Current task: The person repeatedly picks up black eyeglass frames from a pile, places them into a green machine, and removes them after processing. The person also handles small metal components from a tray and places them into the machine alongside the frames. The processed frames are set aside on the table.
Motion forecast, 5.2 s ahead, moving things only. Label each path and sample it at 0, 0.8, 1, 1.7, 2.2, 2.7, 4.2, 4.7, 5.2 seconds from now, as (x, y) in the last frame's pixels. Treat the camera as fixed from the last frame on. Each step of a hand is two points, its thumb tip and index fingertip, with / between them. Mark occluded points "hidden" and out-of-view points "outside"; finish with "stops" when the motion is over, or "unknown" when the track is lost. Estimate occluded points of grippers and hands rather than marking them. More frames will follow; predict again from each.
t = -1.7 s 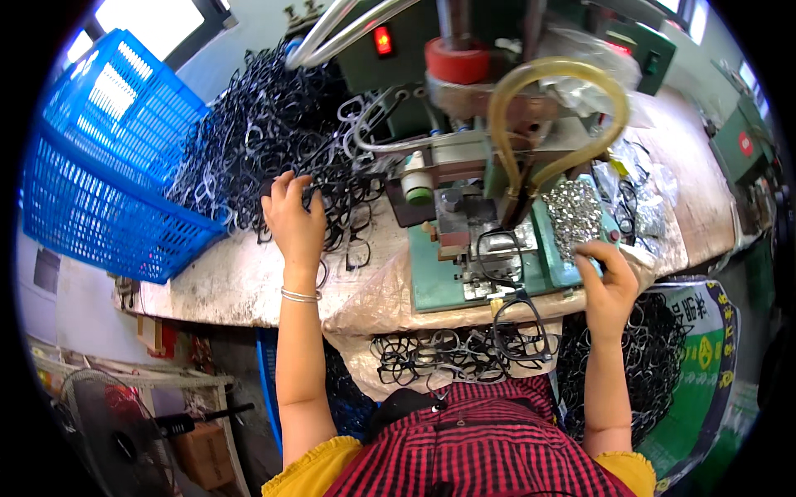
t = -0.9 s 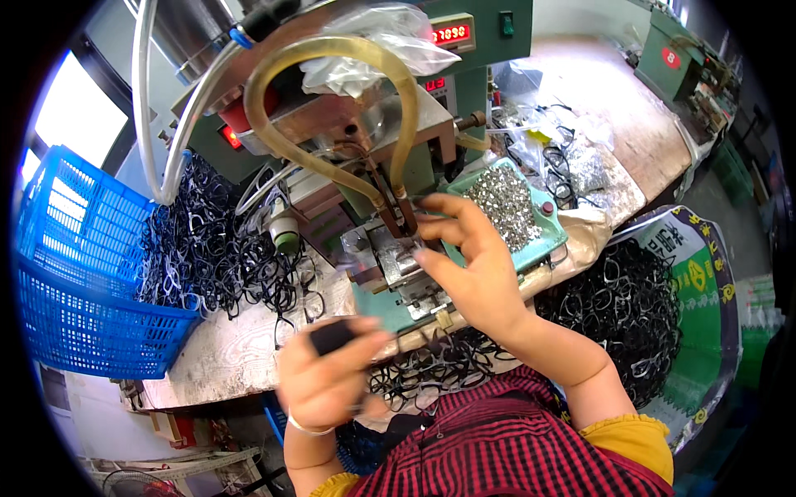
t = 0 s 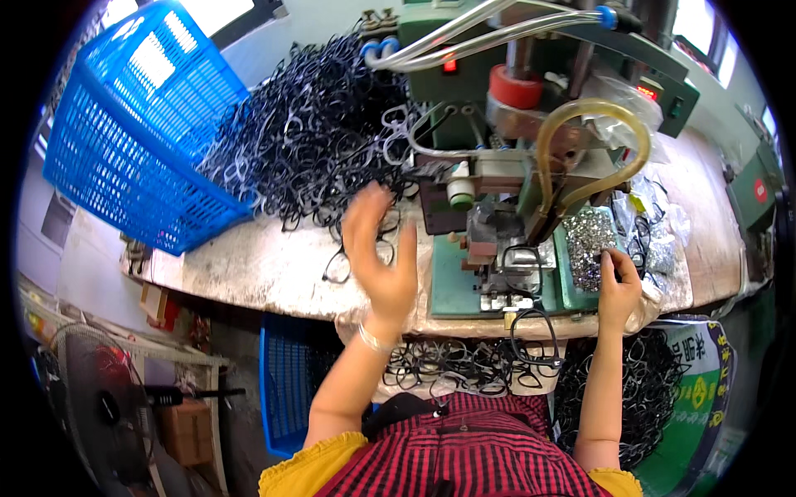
black eyeglass frame: hidden hidden hidden (397, 319) (510, 306) (524, 311) hidden hidden hidden
black eyeglass frame: hidden hidden hidden hidden hidden hidden (380, 253) (487, 307) (502, 304)
left hand: (422, 228)/(395, 198) (332, 189)/(329, 179) (355, 180)/(354, 166) (471, 338)/(441, 320) (552, 359)/(539, 343) (293, 267)/(293, 263) (370, 213)/(366, 227) (532, 365)/(522, 357) (543, 342)/(536, 335)
right hand: (605, 256)/(605, 252) (602, 286)/(604, 278) (553, 239)/(555, 227) (544, 253)/(561, 212) (585, 257)/(590, 252) (606, 268)/(608, 262) (535, 245)/(552, 210) (593, 278)/(602, 273) (589, 248)/(593, 245)

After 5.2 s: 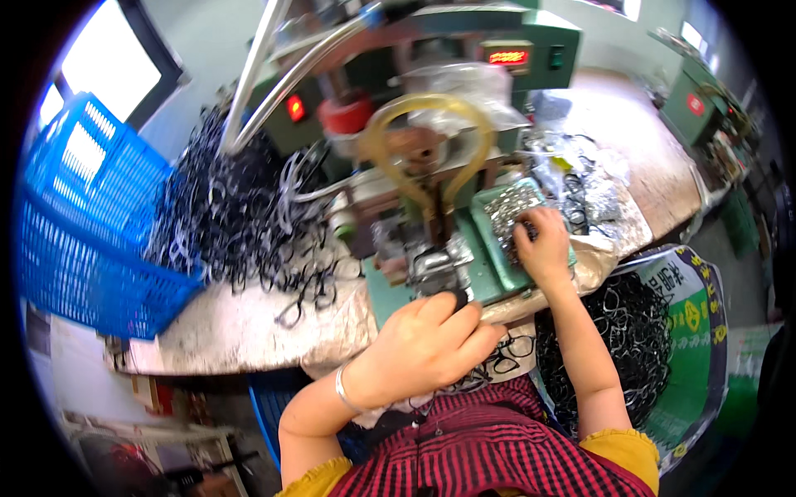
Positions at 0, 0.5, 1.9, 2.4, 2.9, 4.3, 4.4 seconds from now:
black eyeglass frame: (453, 304) (509, 292) hidden hidden hidden hidden hidden
black eyeglass frame: hidden hidden (317, 227) (316, 310) (321, 229) (454, 309) (454, 309)
left hand: (483, 337)/(469, 334) (350, 390)/(345, 388) (315, 251)/(317, 238) (299, 330)/(301, 295) (315, 240)/(312, 222) (396, 254)/(352, 229) (396, 254)/(354, 230)
right hand: (522, 226)/(525, 221) (552, 238)/(550, 227) (451, 242)/(464, 200) (445, 242)/(457, 200) (447, 243)/(461, 202) (524, 227)/(524, 221) (524, 226)/(524, 220)

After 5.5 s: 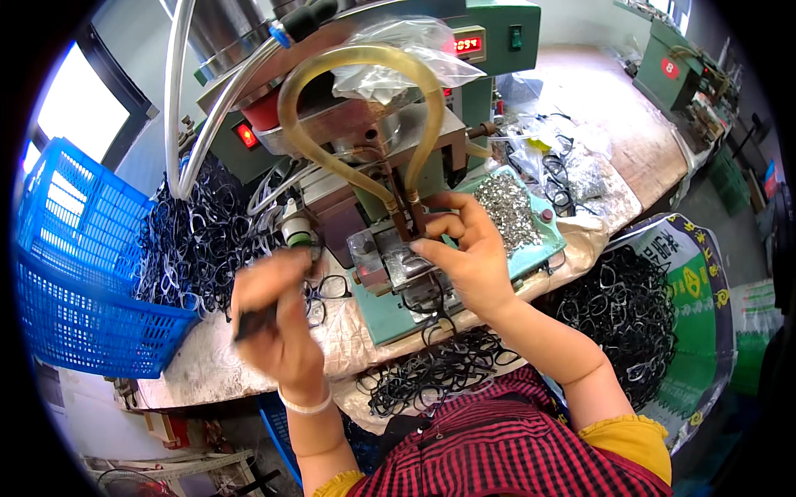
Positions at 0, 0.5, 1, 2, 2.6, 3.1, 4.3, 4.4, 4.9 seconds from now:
black eyeglass frame: (276, 298) (432, 309) (436, 315) (436, 315) (436, 315) hidden hidden hidden hidden
black eyeglass frame: hidden hidden hidden hidden (273, 264) (435, 309) stops
left hand: (277, 303)/(281, 291) (448, 322)/(449, 307) (356, 284)/(333, 266) (316, 286)/(307, 282) (270, 292)/(273, 275) (434, 323)/(439, 315) (272, 267)/(261, 261) (245, 283)/(238, 277) (254, 291)/(251, 286)
right hand: (421, 246)/(431, 202) (501, 229)/(505, 216) (512, 223)/(509, 216) (466, 237)/(464, 226) (419, 248)/(427, 204) (504, 228)/(506, 216) (542, 242)/(540, 236) (548, 253)/(546, 247) (434, 238)/(441, 206)

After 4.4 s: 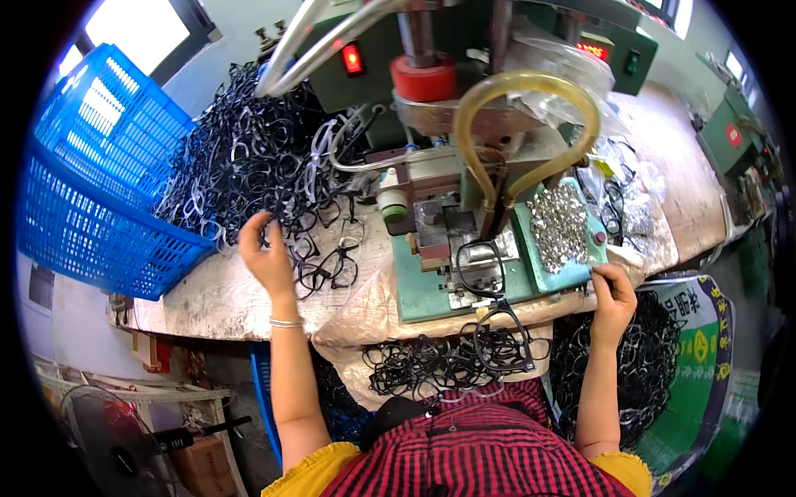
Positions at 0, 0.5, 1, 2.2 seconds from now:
black eyeglass frame: hidden (301, 232) (431, 317) (488, 297)
left hand: (278, 224)/(273, 216) (291, 234)/(288, 227) (461, 301)/(470, 295) (372, 199)/(360, 175)
right hand: (593, 275)/(594, 268) (502, 228)/(517, 198) (522, 247)/(524, 215) (551, 227)/(550, 216)

